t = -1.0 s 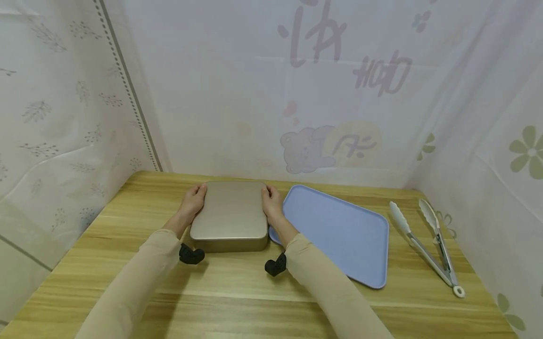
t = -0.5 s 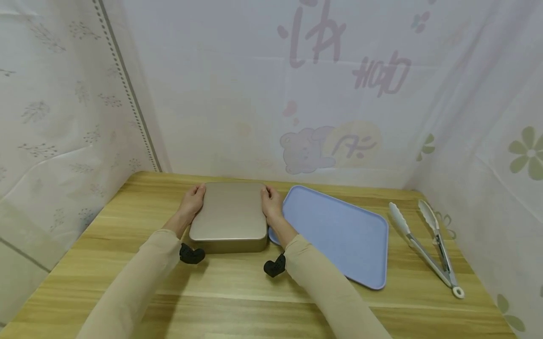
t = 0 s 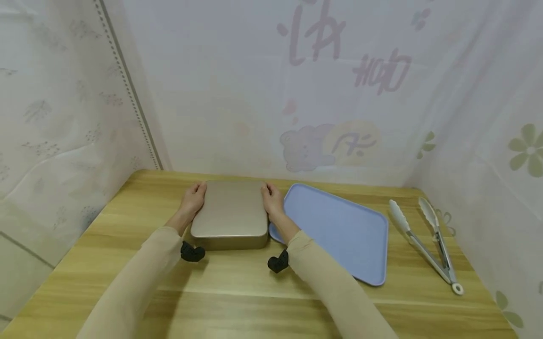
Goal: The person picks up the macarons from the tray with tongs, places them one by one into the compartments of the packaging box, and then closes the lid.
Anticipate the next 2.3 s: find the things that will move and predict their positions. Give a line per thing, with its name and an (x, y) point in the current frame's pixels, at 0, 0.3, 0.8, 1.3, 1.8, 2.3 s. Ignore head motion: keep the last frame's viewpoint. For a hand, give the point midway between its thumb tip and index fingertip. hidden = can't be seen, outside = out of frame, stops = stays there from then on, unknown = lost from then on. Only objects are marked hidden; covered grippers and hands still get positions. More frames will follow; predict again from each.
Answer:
left hand: (197, 185) (197, 187) (197, 184) (192, 194) stops

